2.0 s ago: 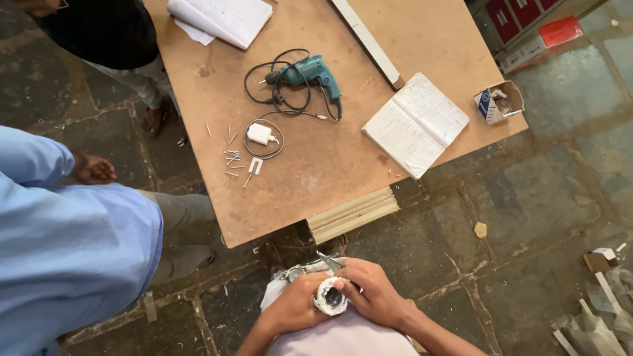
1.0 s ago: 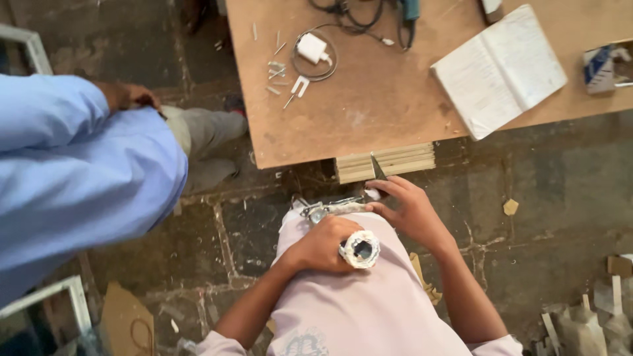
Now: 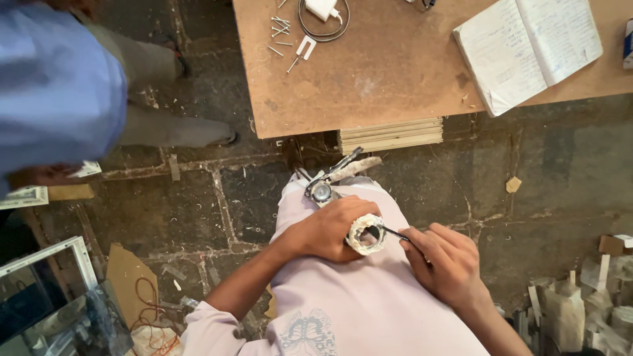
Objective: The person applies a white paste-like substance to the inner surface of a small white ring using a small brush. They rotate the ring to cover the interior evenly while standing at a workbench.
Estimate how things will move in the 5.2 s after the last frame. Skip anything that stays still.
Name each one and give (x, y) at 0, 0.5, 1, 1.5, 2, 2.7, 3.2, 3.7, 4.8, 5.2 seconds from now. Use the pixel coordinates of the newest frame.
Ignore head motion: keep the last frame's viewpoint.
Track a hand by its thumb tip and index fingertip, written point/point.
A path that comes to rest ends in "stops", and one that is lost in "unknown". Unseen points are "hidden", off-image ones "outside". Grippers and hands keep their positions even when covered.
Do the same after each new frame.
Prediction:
metal caulking gun with white-crusted ring: (359, 228) (362, 228) (360, 229) (361, 229) (365, 234) (363, 238) (362, 241) (363, 239) stops
small dark-handled knife: (401, 235) (401, 235) (396, 233) (393, 230) (408, 229) (401, 235) (394, 240) (391, 241) (457, 219) (391, 204)
left hand: (367, 250)/(377, 225) (371, 245)/(369, 231) (371, 249)/(369, 236) (370, 249)/(369, 235) (372, 251)/(372, 237) (367, 257)/(371, 242) (365, 262)/(374, 249) (368, 259)/(373, 247) (372, 257)/(376, 243) (369, 256)/(380, 240)
right hand: (405, 238)/(408, 229) (402, 237)/(407, 230) (399, 234)/(402, 227) (396, 232)/(399, 225) (403, 231)/(404, 224) (408, 240)/(410, 228) (400, 241)/(402, 232) (392, 241)/(397, 232) (428, 230)/(423, 221) (381, 238)/(383, 219)

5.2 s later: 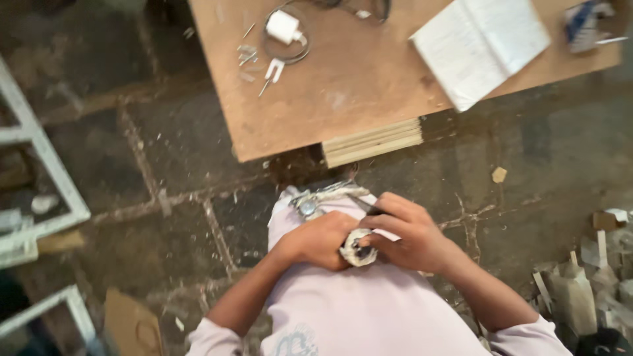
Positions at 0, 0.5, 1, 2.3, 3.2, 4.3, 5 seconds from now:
metal caulking gun with white-crusted ring: (351, 242) (353, 246) (365, 240) (299, 207) (307, 211) (314, 212) (321, 207)
small dark-handled knife: (370, 209) (369, 213) (383, 202) (349, 198) (341, 191) (336, 179) (342, 176)
left hand: (357, 262)/(366, 245) (359, 264)/(367, 250) (364, 258)/(370, 243) (321, 203)/(306, 186) (336, 206)/(316, 192) (333, 210)/(311, 194) (329, 204)/(311, 192)
right hand: (365, 243)/(363, 224) (366, 240)/(364, 232) (373, 216)/(374, 220) (351, 218)/(350, 201) (337, 208)/(333, 197) (329, 215)/(335, 197) (333, 187)/(342, 192)

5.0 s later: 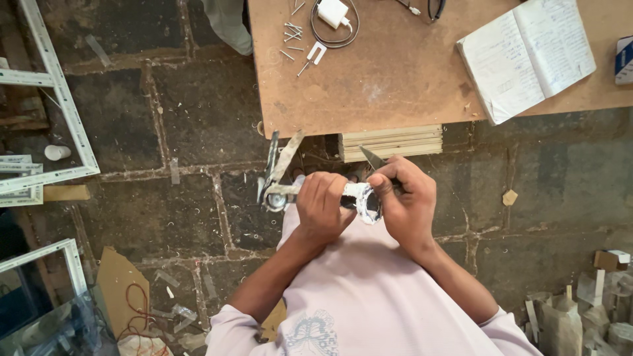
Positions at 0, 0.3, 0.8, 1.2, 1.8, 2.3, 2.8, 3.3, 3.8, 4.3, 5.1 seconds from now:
metal caulking gun with white-crusted ring: (351, 194) (340, 223) (332, 194) (350, 199) (352, 205) (361, 219) (358, 224) (359, 226) (359, 227) (361, 226) (362, 232)
small dark-handled knife: (380, 165) (398, 143) (368, 168) (375, 175) (405, 222) (401, 226) (396, 233) (395, 234) (392, 234) (392, 232) (406, 249)
left hand: (359, 193)/(345, 177) (347, 205)/(332, 194) (346, 192)/(332, 175) (373, 210)/(366, 177) (377, 208)/(356, 195) (380, 227)/(362, 209) (377, 240)/(358, 220) (373, 245)/(361, 222) stops
right hand: (370, 174)/(377, 182) (405, 141)/(396, 164) (360, 201)/(357, 180) (370, 202)/(366, 187) (401, 228)/(409, 209) (407, 231)/(411, 220) (400, 237)/(405, 229) (400, 236)/(405, 230) (399, 237)/(404, 230) (400, 234)/(403, 226) (410, 247)/(415, 237)

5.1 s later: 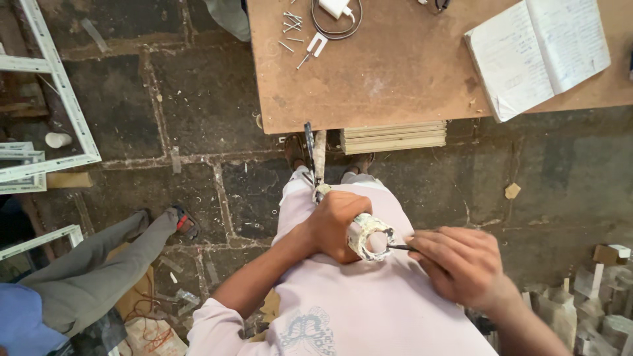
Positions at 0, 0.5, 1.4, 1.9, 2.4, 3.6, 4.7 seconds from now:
small dark-handled knife: (405, 247) (406, 237) (408, 250) (404, 248) (401, 247) (402, 239) (411, 234)
left hand: (371, 245)/(362, 221) (372, 245)/(361, 221) (366, 256)/(362, 230) (365, 256)/(363, 230) (366, 259)/(366, 231) (367, 256)/(366, 231) (366, 248)/(363, 223)
right hand: (410, 245)/(415, 236) (410, 242)/(415, 233) (417, 256)/(420, 247) (412, 258)/(413, 245) (404, 255)/(409, 243) (405, 243)/(408, 235) (415, 237)/(421, 228)

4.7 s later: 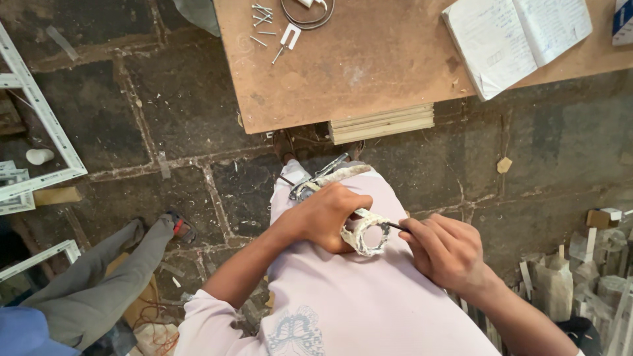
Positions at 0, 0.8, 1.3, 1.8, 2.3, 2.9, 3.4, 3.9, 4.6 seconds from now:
metal caulking gun with white-crusted ring: (358, 225) (356, 236) (357, 233) (357, 234) (359, 235) (360, 235) (360, 234) (358, 234) (356, 238)
small dark-handled knife: (399, 227) (391, 236) (399, 231) (396, 238) (393, 240) (391, 237) (396, 239) (400, 239) (389, 240)
left hand: (356, 244)/(351, 220) (353, 255)/(352, 232) (357, 252)/(354, 229) (353, 250)/(353, 228) (355, 253)/(355, 231) (355, 254)/(354, 233) (358, 251)/(354, 229) (355, 251)/(355, 228) (351, 255)/(354, 233)
right hand: (403, 230)/(408, 220) (397, 237)/(399, 229) (403, 230)/(401, 238) (400, 240)/(405, 232) (394, 242)/(400, 233) (394, 239)/(398, 233) (401, 242)/(403, 235) (400, 243)/(407, 238) (390, 244)/(395, 236)

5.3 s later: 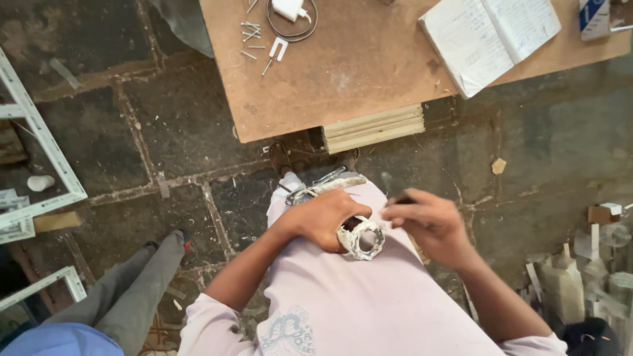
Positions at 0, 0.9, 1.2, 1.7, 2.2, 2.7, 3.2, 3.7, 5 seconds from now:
metal caulking gun with white-crusted ring: (354, 232) (355, 236) (353, 234) (340, 210) (343, 216) (322, 209) (313, 196) (317, 192) (334, 203)
small dark-handled knife: (398, 196) (389, 173) (386, 165) (377, 182) (368, 177) (366, 174) (377, 170) (367, 183) (401, 146)
left hand: (350, 250)/(357, 229) (351, 253)/(358, 231) (352, 248)/(349, 225) (351, 223)/(338, 201) (350, 214)/(333, 201) (351, 205)/(316, 195) (339, 190)/(310, 186) (328, 190)/(307, 185) (355, 208)/(332, 204)
right hand: (393, 229)/(388, 208) (400, 181)/(392, 181) (395, 186)/(387, 172) (367, 215)/(372, 201) (371, 191)/(370, 200) (368, 198)/(359, 183) (372, 179)/(371, 170) (351, 195)/(356, 180) (375, 150)/(380, 153)

